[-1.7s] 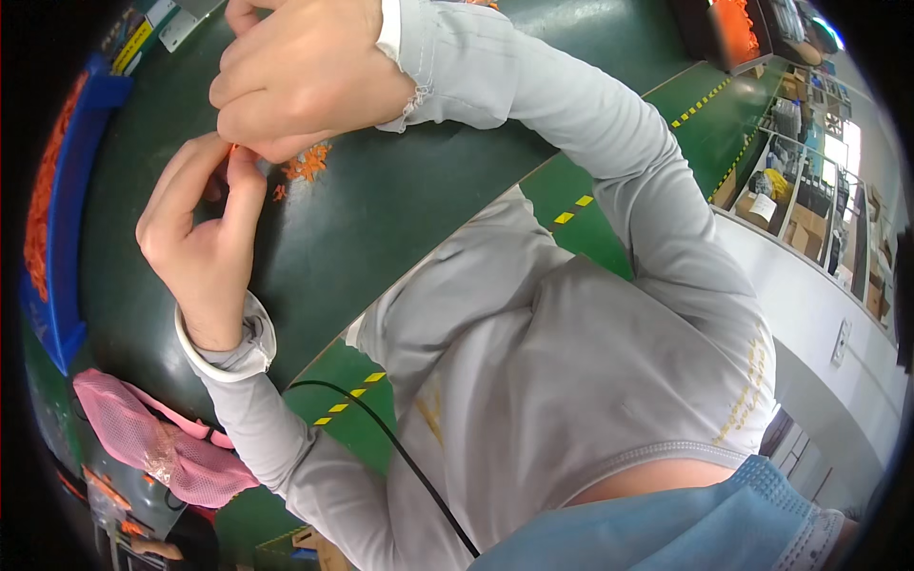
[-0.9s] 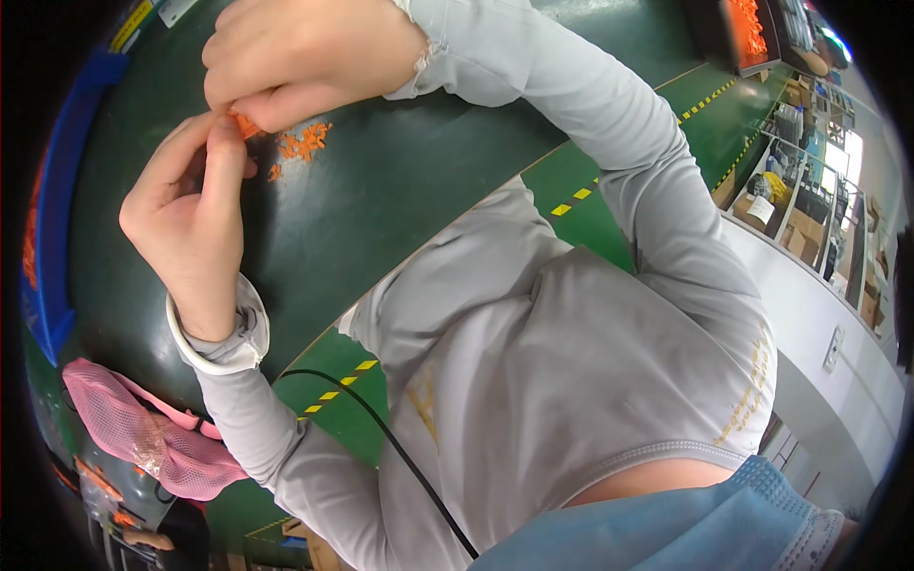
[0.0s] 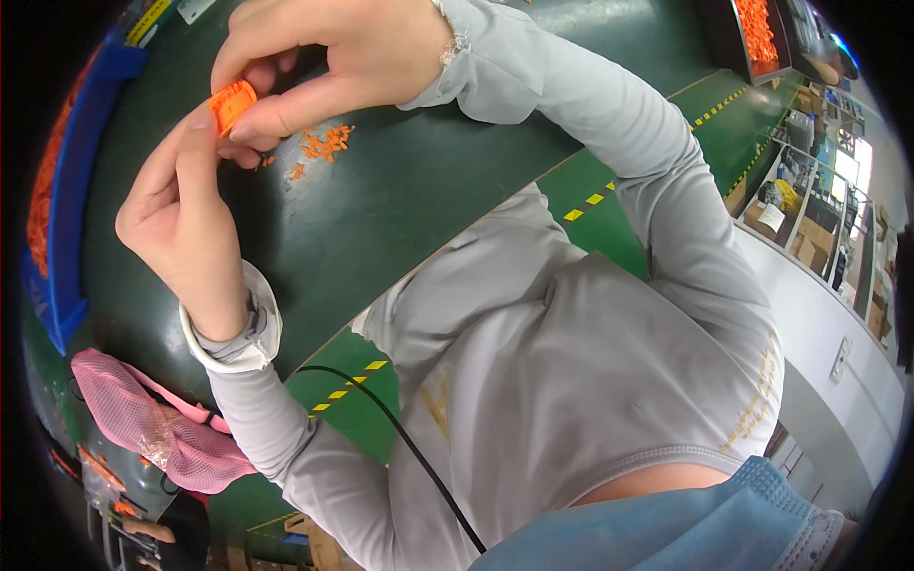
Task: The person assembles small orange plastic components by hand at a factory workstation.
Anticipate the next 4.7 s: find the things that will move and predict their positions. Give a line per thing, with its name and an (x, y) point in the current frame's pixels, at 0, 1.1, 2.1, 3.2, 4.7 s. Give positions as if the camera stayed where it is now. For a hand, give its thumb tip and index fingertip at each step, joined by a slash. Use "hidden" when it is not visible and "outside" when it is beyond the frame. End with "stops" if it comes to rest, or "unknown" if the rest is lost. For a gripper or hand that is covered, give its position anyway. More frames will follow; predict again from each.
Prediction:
orange plastic housing: (233, 106) (225, 105) (265, 74) hidden hidden
left hand: (200, 119)/(219, 96) (194, 118)/(200, 85) (264, 91)/(266, 68) (129, 130)/(118, 113) (102, 332)/(60, 299)
right hand: (262, 122)/(255, 80) (227, 116)/(221, 93) (291, 91)/(246, 67) outside outside

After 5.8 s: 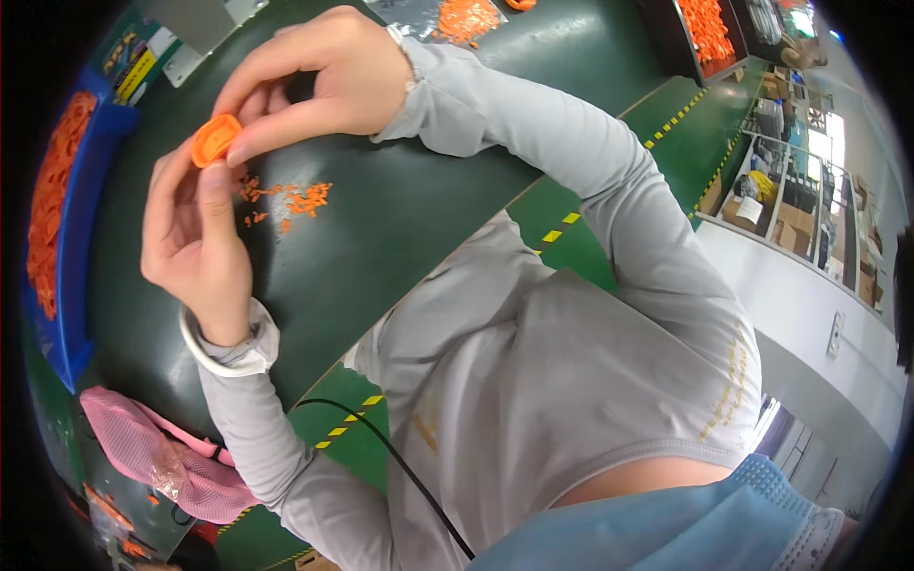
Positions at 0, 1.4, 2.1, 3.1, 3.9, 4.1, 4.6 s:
orange plastic housing: (216, 140) (259, 110) (256, 116) (237, 138) (248, 143) (249, 143) (209, 135)
left hand: (214, 162)/(205, 131) (224, 129)/(239, 115) (228, 113)/(252, 92) (211, 143)/(229, 114) (259, 143)/(241, 122) (257, 152)/(237, 136) (217, 145)/(202, 125)
right hand: (243, 155)/(230, 124) (255, 82)/(243, 80) (298, 67)/(289, 35) (327, 42)/(310, 44) (258, 132)/(263, 117) (278, 112)/(274, 102) (284, 51)/(282, 42)

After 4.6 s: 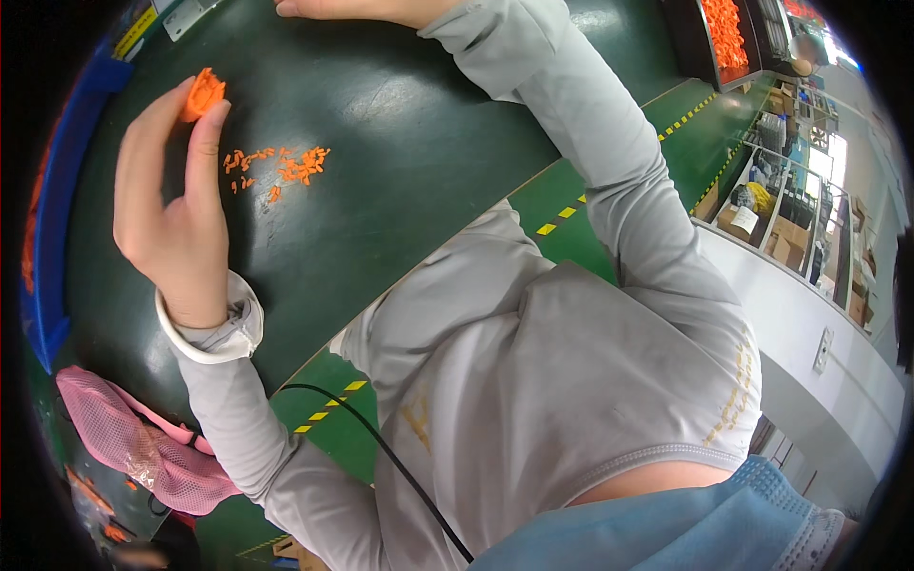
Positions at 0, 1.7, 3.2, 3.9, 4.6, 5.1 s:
orange plastic housing: (203, 94) (223, 111) (226, 123) (237, 120) (244, 125) (236, 129)
left hand: (211, 106)/(197, 83) (225, 120)/(203, 101) (232, 125)/(212, 108) (237, 124)/(219, 110) (241, 129)/(226, 112) (239, 131)/(224, 114)
right hand: (292, 13)/(291, 3) (297, 42)/(290, 38) (240, 96)/(242, 86) (249, 99)/(253, 91) (259, 97)/(264, 90) (257, 114)/(259, 89)

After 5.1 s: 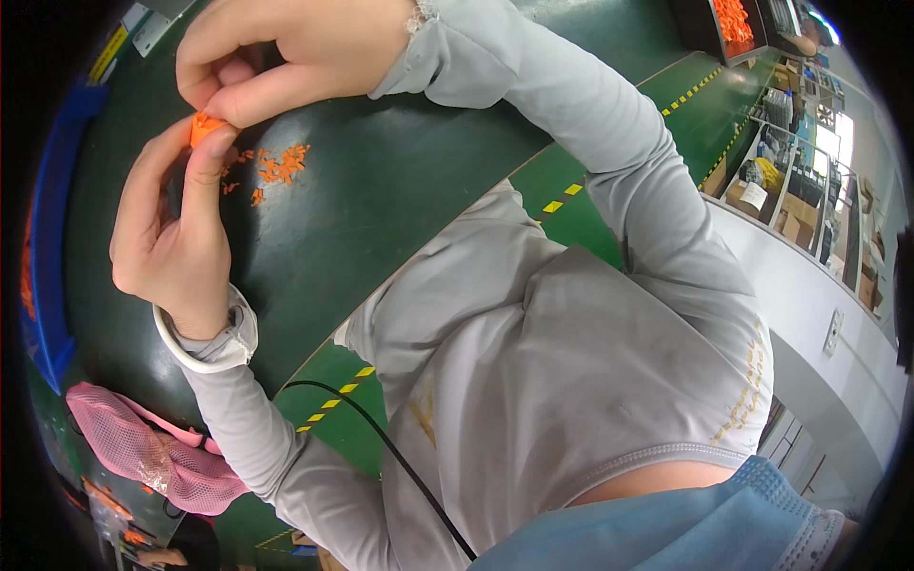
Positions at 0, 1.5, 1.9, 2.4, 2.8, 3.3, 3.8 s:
orange plastic housing: (208, 130) (218, 133) (227, 136) (233, 136) (175, 127) (186, 123) (176, 109)
left hand: (215, 130)/(198, 114) (196, 138)/(196, 127) (211, 135)/(208, 124) (216, 139)/(212, 129) (157, 145)/(163, 125) (161, 147)/(176, 117) (149, 144)/(153, 104)
right hand: (227, 111)/(228, 85) (232, 112)/(237, 90) (241, 119)/(249, 95) (252, 111)/(258, 89) (200, 135)/(200, 109) (214, 132)/(214, 98) (187, 144)/(188, 106)

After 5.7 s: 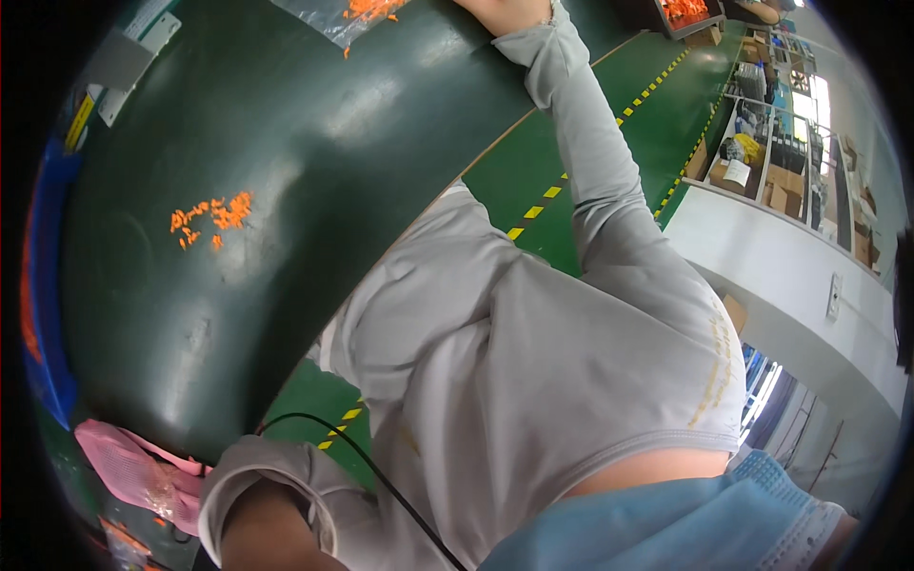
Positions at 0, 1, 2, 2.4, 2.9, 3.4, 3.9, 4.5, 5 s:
orange plastic housing: hidden hidden (135, 202) (137, 189) (150, 205) (112, 205) (114, 201) (142, 199) (164, 188)
tiny orange plastic pin: hidden hidden hidden hidden hidden hidden hidden (151, 142) (132, 152)
right hand: outside (343, 22)/outside (182, 153)/(147, 156) (152, 191)/(109, 175) (212, 150)/(215, 129) (224, 158)/(224, 144) (219, 189)/(227, 176) (161, 138)/(159, 118) (184, 138)/(174, 124)

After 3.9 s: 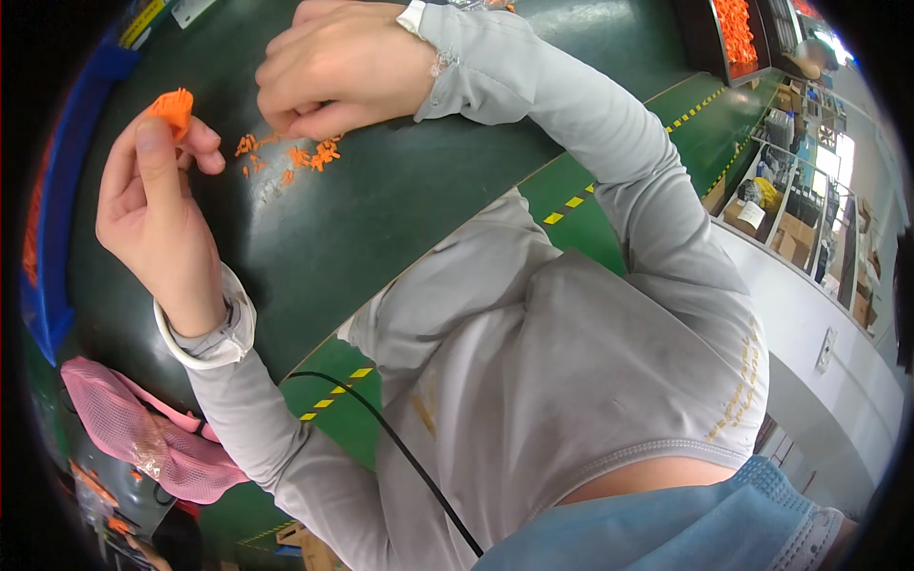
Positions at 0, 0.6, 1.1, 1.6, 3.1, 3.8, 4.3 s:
orange plastic housing: (171, 113) (217, 112) (241, 110) (230, 112) (249, 115) (243, 117) (253, 116)
tiny orange plastic pin: hidden (247, 48) (214, 61) stops
left hand: (151, 124)/(180, 100) (182, 113)/(239, 77) (218, 100)/(252, 82) (213, 100)/(241, 81) (269, 113)/(243, 96) (259, 115)/(242, 99) (253, 119)/(241, 100)
right hand: (289, 129)/(299, 118) (278, 44)/(289, 18) (294, 56)/(293, 35) (287, 62)/(290, 38) (267, 94)/(273, 71) (256, 107)/(248, 88) (275, 98)/(295, 66)

